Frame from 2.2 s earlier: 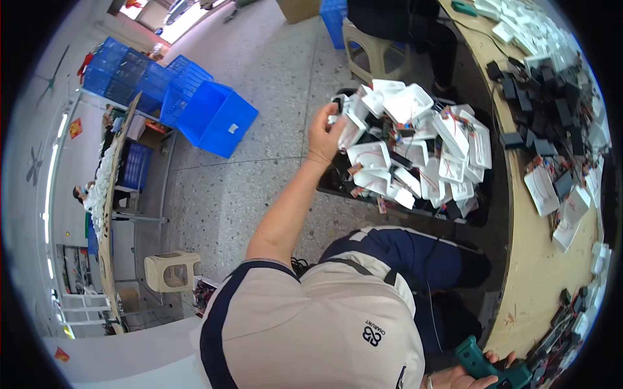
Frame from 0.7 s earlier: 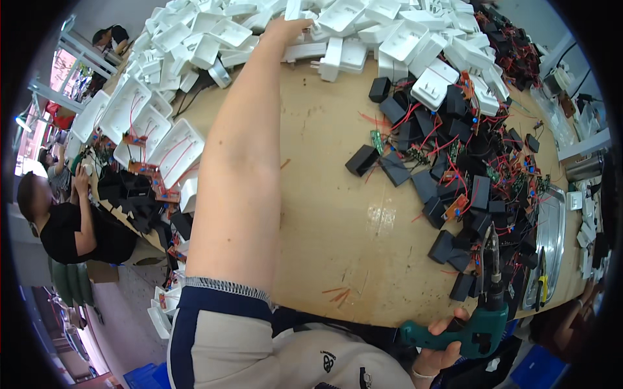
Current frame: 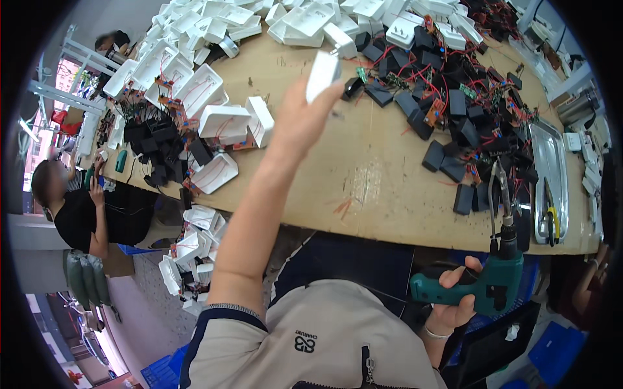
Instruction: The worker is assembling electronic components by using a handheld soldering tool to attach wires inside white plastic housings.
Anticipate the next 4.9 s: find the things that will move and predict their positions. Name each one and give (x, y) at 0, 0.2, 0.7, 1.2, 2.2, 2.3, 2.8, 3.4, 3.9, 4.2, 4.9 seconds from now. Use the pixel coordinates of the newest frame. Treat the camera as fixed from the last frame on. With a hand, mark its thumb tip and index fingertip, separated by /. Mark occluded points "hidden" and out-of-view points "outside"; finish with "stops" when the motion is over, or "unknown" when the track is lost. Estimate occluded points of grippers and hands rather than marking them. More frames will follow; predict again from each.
green soldering gun: (496, 282) (493, 292) (490, 301) (487, 300) (482, 289) (485, 292) (457, 261) (445, 245) (439, 237) (434, 233) (463, 289)
white plastic housing: (322, 77) (344, 141) (370, 163) (386, 187) (376, 184) stops
black module with red wires: (352, 88) (352, 88) (352, 88) (352, 88) (342, 91) (340, 96) (326, 130) (303, 189) (297, 184) (281, 178) (300, 190)
left hand: (337, 88)/(328, 89) (352, 136)/(331, 118) (367, 150)/(369, 127) (379, 170)/(374, 157) (412, 78)/(405, 71) (405, 55)/(402, 50) (333, 158)/(343, 154) (375, 223)/(382, 218) (367, 213)/(374, 210) (354, 196)/(359, 190) (374, 210)/(377, 203)
right hand: (470, 300)/(479, 257) (469, 309)/(477, 267) (465, 318)/(478, 276) (460, 313)/(476, 273) (457, 300)/(474, 264) (460, 302)/(472, 266) (438, 280)/(447, 234) (438, 268)/(432, 217) (432, 260)/(419, 218) (428, 250)/(429, 207) (439, 305)/(444, 261)

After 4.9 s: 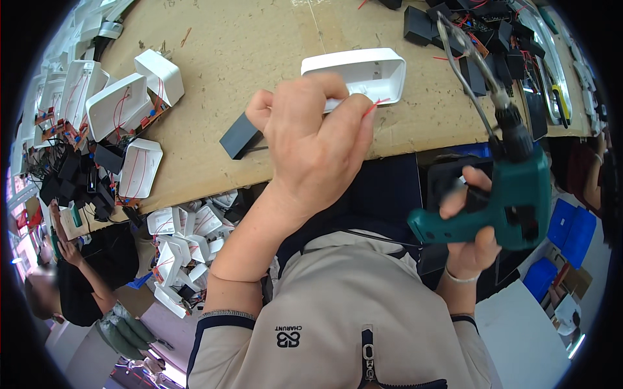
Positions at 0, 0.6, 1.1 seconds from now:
green soldering gun: (516, 199) (475, 226) (472, 211)
white plastic housing: (354, 77) (371, 75) (372, 75)
left hand: (358, 119)/(360, 107) (355, 88)/(351, 89) (354, 86)/(354, 78)
right hand: (496, 232)/(475, 163) (443, 256)/(449, 203) (441, 241)/(447, 192)

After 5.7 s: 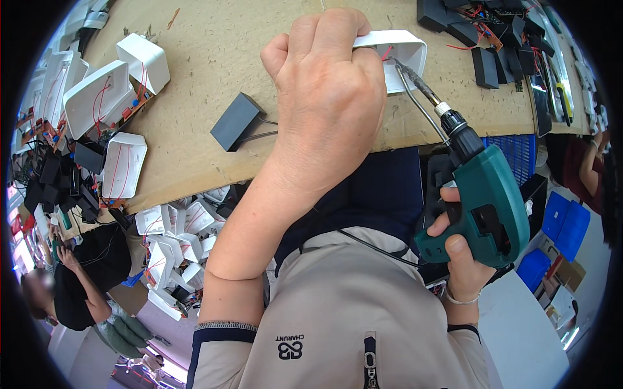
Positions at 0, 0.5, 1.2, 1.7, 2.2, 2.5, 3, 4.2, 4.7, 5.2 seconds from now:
green soldering gun: (489, 202) (485, 213) (481, 225) (491, 223) (521, 223) (518, 226) hidden (468, 147) (497, 189) (499, 234)
white plastic housing: hidden hidden (376, 59) (381, 62) (394, 54) (369, 60) (367, 69) (367, 69) (367, 69) (384, 59)

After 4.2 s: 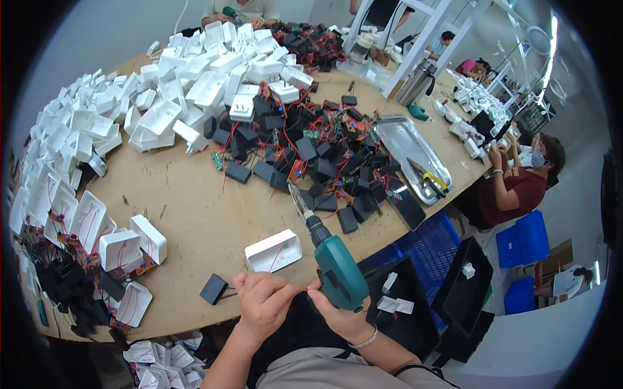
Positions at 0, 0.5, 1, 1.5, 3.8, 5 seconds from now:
green soldering gun: (339, 272) (368, 284) (390, 306) (376, 298) (365, 290) (381, 299)
white plastic housing: (274, 252) (274, 252) (281, 245) (285, 242) stops
left hand: (293, 294)/(293, 288) (285, 286)/(287, 282) (275, 255)/(275, 254) (276, 248)/(274, 249) stops
right hand: (312, 293)/(330, 260) (332, 302)/(346, 271) (366, 328)/(369, 297) (354, 322)/(357, 292) (346, 314)/(350, 283) (360, 324)/(360, 294)

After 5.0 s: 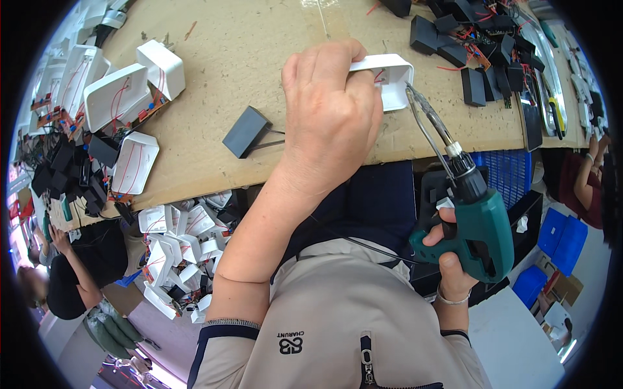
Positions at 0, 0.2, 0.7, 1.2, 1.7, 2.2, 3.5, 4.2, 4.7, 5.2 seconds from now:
green soldering gun: (481, 233) (490, 231) (500, 225) (493, 222) (495, 205) (490, 188) (519, 234) (513, 220) (515, 200) (486, 164)
white plastic housing: (383, 80) (382, 86) (149, 64) hidden hidden hidden hidden hidden hidden hidden
black module with red wires: (247, 132) (256, 131) (223, 144) hidden hidden hidden hidden hidden hidden hidden
white plastic housing: hidden hidden hidden hidden hidden outside (388, 94) stops
black module with red wires: hidden hidden hidden hidden hidden hidden hidden outside (287, 25) (264, 144)
left hand: (366, 93)/(362, 84) (371, 139)/(379, 77) (175, 117)/(115, 72) unknown
right hand: (444, 258)/(454, 206) (456, 255)/(467, 206) (464, 239)/(485, 199) (465, 246)/(482, 190) (470, 229)/(478, 176) (464, 210)/(473, 162) (493, 253)/(505, 205) (491, 243)/(507, 191) (494, 229)/(491, 170) (485, 201)/(457, 131)

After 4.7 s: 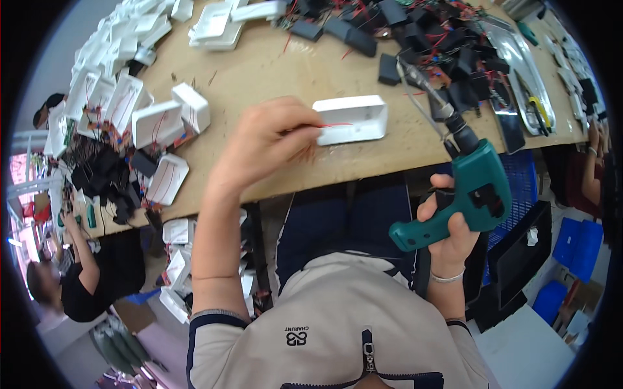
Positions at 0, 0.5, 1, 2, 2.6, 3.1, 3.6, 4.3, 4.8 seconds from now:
green soldering gun: (479, 187) (438, 158) (438, 155) (486, 221) (447, 227) (443, 220) stops
white plastic housing: (350, 120) (350, 120) (350, 120) (350, 118) (366, 114) stops
black module with red wires: (270, 80) (262, 162) stops
left hand: (311, 128)/(316, 121) (354, 172)/(360, 165) (358, 172)/(366, 165) (350, 143)/(351, 144) (355, 122)/(352, 119) (355, 124)/(350, 125) unknown
right hand: (458, 215)/(454, 166) (438, 188)/(413, 138) (442, 184)/(407, 147) (458, 249)/(459, 197) (414, 250)/(427, 214) (410, 242)/(426, 205) (407, 237)/(424, 202) (405, 240)/(422, 209) (409, 239)/(429, 201)

